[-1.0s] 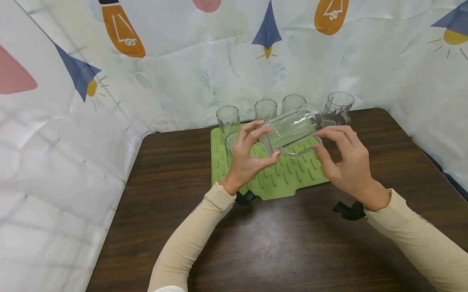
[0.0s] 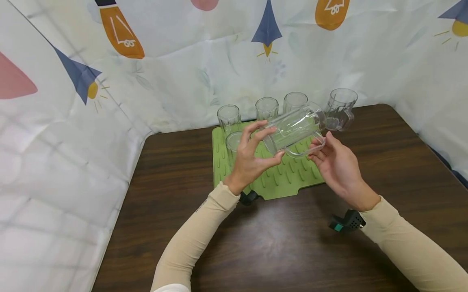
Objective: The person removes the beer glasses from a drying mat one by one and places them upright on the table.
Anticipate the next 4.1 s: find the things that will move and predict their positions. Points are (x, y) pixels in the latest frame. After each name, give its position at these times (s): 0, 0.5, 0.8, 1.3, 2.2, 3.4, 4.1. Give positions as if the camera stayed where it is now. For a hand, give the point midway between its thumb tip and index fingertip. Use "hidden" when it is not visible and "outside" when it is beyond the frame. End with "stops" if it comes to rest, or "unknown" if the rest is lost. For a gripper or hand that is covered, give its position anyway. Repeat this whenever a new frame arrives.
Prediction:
clear glass beer mug: (295, 128) (296, 130) (297, 131) (302, 131) (318, 118) (381, 89) (393, 86)
left hand: (273, 141) (275, 141) (275, 142) (276, 142) (253, 132) unknown
right hand: (318, 136) (317, 138) (319, 139) (323, 142) (340, 132) (397, 105) (404, 96)

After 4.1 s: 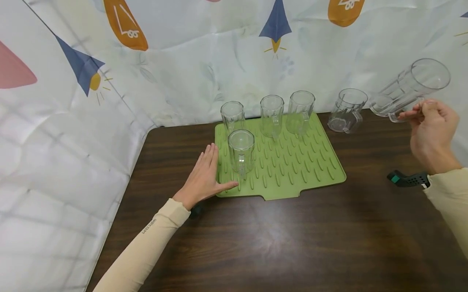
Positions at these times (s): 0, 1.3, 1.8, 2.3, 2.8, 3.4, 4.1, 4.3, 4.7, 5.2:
clear glass beer mug: (408, 88) (387, 106) (381, 110) (377, 113) (376, 114) (372, 115) stops
right hand: (419, 100) (396, 115) (390, 118) (385, 121) (385, 119) (403, 109) (374, 107) (355, 113) (324, 124) (292, 138)

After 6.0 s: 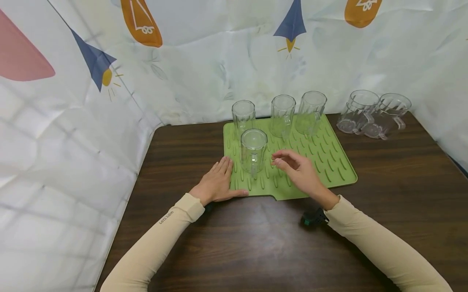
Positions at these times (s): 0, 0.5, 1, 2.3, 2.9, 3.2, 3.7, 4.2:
clear glass beer mug: (254, 149) (254, 149) (253, 149) (258, 144) (265, 141) (271, 138) (286, 133) (293, 131)
right hand: (269, 159) (254, 162) (246, 162) (256, 159) (270, 156) (278, 154) (292, 152) (299, 150)

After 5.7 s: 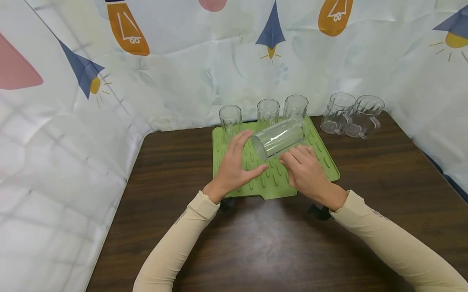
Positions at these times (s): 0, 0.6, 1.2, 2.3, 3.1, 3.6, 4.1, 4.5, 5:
clear glass beer mug: (279, 139) (278, 142) (278, 141) (274, 137) (278, 136) (281, 139) (282, 141) (284, 139) (292, 132)
right hand: (276, 160) (273, 164) (271, 162) (316, 133) (300, 146) (297, 146) (299, 148) (303, 146) (310, 144)

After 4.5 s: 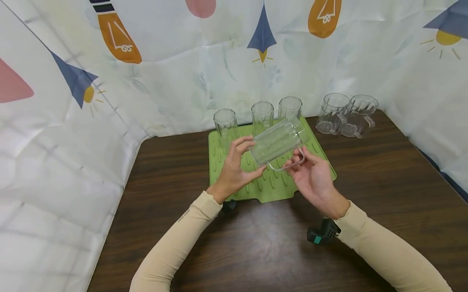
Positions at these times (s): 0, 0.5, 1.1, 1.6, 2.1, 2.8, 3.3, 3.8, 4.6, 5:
clear glass beer mug: (277, 141) (284, 136) (303, 127) (318, 123) (336, 125) (344, 132) (348, 133) (350, 135) (346, 136) (345, 136)
left hand: (253, 155) (250, 151) (237, 156) (221, 163) (215, 171) unknown
right hand: (296, 148) (302, 146) (316, 137) (328, 136) (345, 138) (354, 145) (357, 148) (357, 148) (352, 146) (350, 144)

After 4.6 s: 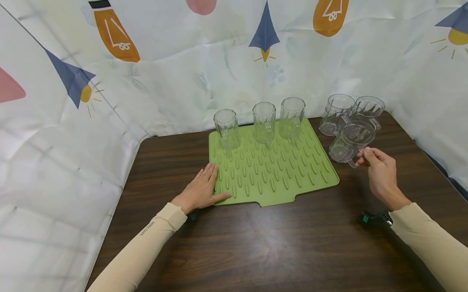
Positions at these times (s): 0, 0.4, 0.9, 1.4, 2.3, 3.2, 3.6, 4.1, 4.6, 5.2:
right hand: (357, 150) (355, 148) (354, 146) (357, 147) (387, 118) (337, 107) (312, 112) (302, 117) (301, 120) (290, 121)

